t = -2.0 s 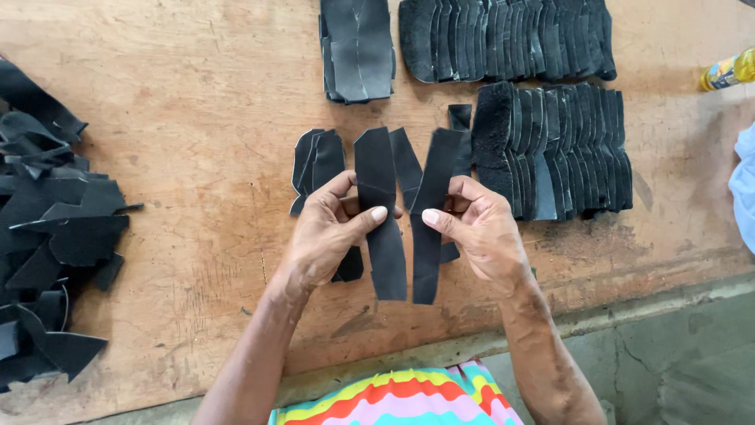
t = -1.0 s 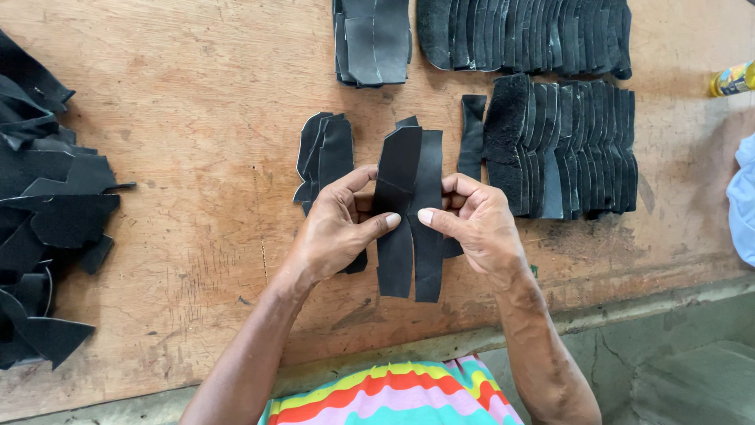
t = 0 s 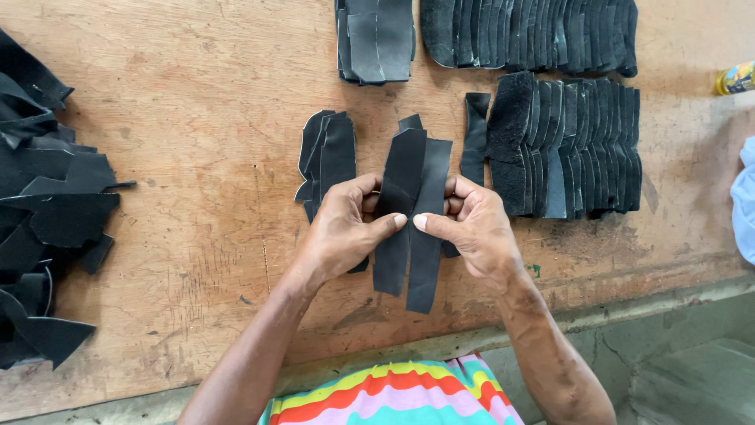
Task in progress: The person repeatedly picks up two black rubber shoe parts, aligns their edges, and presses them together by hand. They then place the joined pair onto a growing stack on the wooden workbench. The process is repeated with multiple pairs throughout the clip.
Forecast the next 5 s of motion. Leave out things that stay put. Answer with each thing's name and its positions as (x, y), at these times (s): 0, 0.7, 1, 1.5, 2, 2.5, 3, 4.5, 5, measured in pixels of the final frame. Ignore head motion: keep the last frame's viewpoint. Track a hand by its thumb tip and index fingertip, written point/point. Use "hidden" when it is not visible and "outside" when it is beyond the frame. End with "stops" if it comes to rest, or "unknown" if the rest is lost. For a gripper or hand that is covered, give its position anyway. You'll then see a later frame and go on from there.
wide black rubber strip with angled end: (396, 210) (398, 208) (399, 210) (396, 208) (399, 203) (393, 206) (395, 208) (385, 214) (380, 212)
narrow black rubber strip: (428, 224) (428, 224) (429, 227) (428, 220) (431, 214) (425, 218) (427, 220) (418, 222) (412, 222)
left hand: (405, 219)/(408, 198) (409, 213)/(408, 196) (408, 215)/(409, 195) (407, 216)/(412, 197) (407, 211)/(408, 193) (403, 208)/(404, 194) (403, 211)/(402, 192) (402, 199)/(398, 173) (395, 195)/(396, 177)
right hand: (419, 219)/(420, 190) (427, 219)/(427, 200) (426, 225)/(425, 203) (424, 218)/(418, 195) (427, 214)/(422, 192) (422, 218)/(414, 189) (425, 218)/(418, 192) (413, 206)/(410, 198) (419, 202)/(414, 185)

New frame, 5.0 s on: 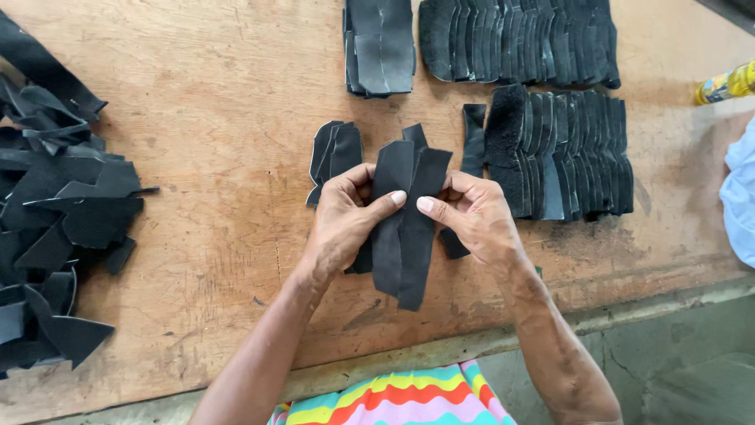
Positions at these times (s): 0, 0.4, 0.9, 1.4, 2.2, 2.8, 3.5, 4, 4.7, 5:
right hand: (424, 203)/(419, 188) (419, 199)/(416, 183) (421, 205)/(416, 192) (422, 201)/(416, 184) (425, 194)/(419, 182) (428, 189)/(428, 171) (425, 190)/(426, 168) (420, 200)/(422, 174) (421, 181)/(438, 176) (421, 185)/(440, 182)

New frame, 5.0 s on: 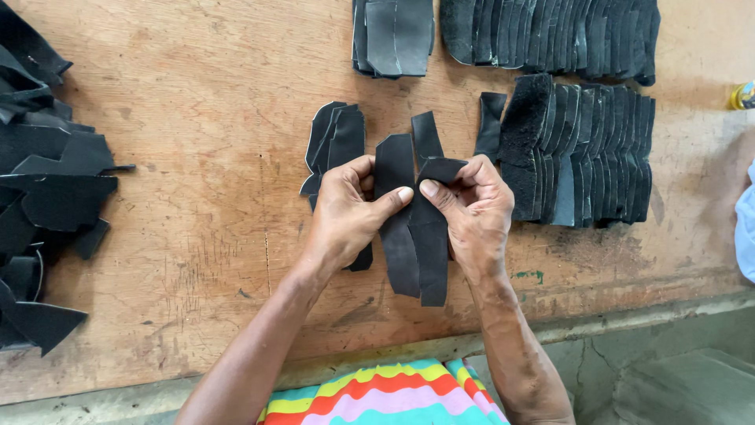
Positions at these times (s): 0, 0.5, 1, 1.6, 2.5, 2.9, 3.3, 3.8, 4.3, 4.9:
left hand: (411, 191)/(408, 169) (413, 200)/(413, 172) (410, 183)/(407, 160) (408, 182)/(408, 162) (411, 192)/(411, 167) (419, 205)/(423, 169) (411, 185)/(412, 158) (413, 187)/(414, 152) (415, 191)/(415, 160) (411, 181)/(407, 159)
right hand: (424, 183)/(445, 181) (421, 188)/(437, 181) (427, 187)/(421, 166) (426, 186)/(427, 169) (428, 185)/(424, 172) (435, 188)/(429, 177) (435, 179)/(431, 169) (433, 179)/(429, 169) (441, 177)/(435, 174) (432, 180)/(427, 171)

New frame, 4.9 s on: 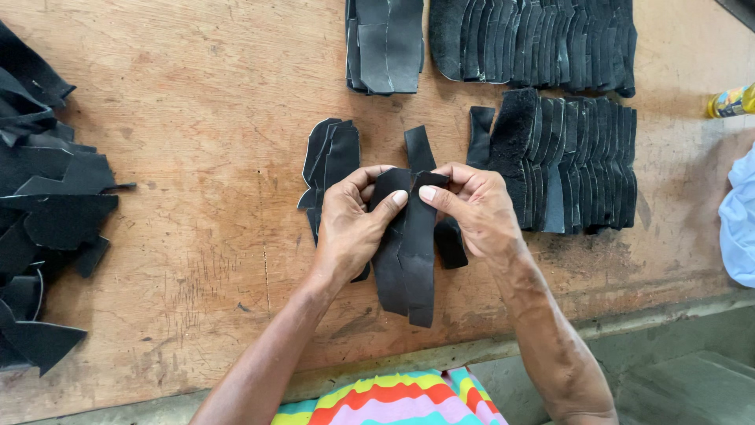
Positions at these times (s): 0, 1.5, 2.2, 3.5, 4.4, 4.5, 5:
wide black rubber strip with angled end: (389, 234) (394, 240) (391, 246) (392, 247) (399, 258) (399, 267) (395, 244)
narrow black rubber strip: (419, 243) (425, 244) (425, 249) (423, 250) (431, 261) (432, 269) (427, 244)
left hand: (406, 193)/(401, 172) (405, 193)/(410, 185) (404, 194)/(411, 191) (404, 194)/(411, 194) (407, 204)/(410, 201) (408, 203)/(410, 195) (404, 213)/(411, 204)
right hand: (426, 192)/(421, 183) (420, 194)/(418, 187) (420, 198)/(416, 191) (422, 198)/(418, 197) (421, 196)/(421, 203) (418, 197)/(419, 202) (427, 206)/(416, 194)

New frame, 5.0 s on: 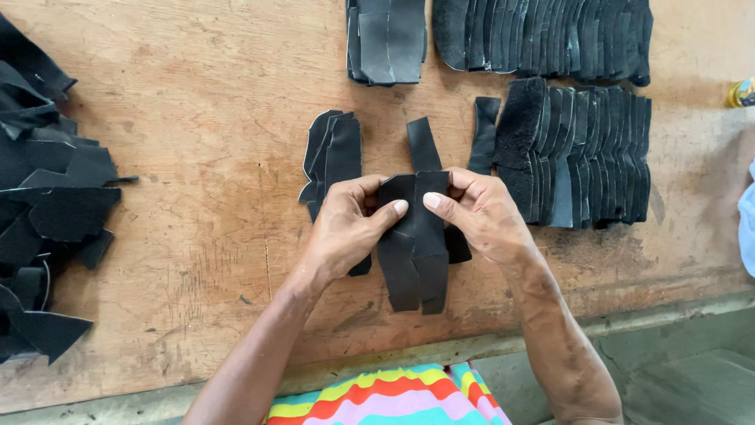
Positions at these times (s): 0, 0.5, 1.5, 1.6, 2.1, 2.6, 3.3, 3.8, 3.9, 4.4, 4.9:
wide black rubber strip with angled end: (396, 237) (397, 221) (442, 178) (441, 181) (436, 194) (438, 194) (438, 199) (441, 207) stops
narrow black rubber strip: (429, 237) (428, 205) (407, 169) (404, 173) (401, 187) (402, 195) (403, 192) (412, 199) stops
left hand: (406, 206)/(413, 196) (391, 177)/(399, 172) (410, 242)/(410, 181) (406, 210)/(406, 177) (409, 205)/(410, 186) (410, 202)/(405, 183) (419, 206)/(405, 178) (418, 212)/(420, 189) (417, 213)/(418, 184) (414, 209)/(414, 192) (411, 207)/(413, 188)
right hand: (429, 198)/(418, 187) (434, 220)/(432, 190) (451, 202)/(448, 178) (445, 208)/(445, 185) (430, 202)/(422, 184) (434, 193)/(429, 184) (434, 200)/(428, 190) (428, 211)/(426, 199) (428, 210)/(423, 199) (438, 211)/(430, 197) (432, 211)/(429, 192)

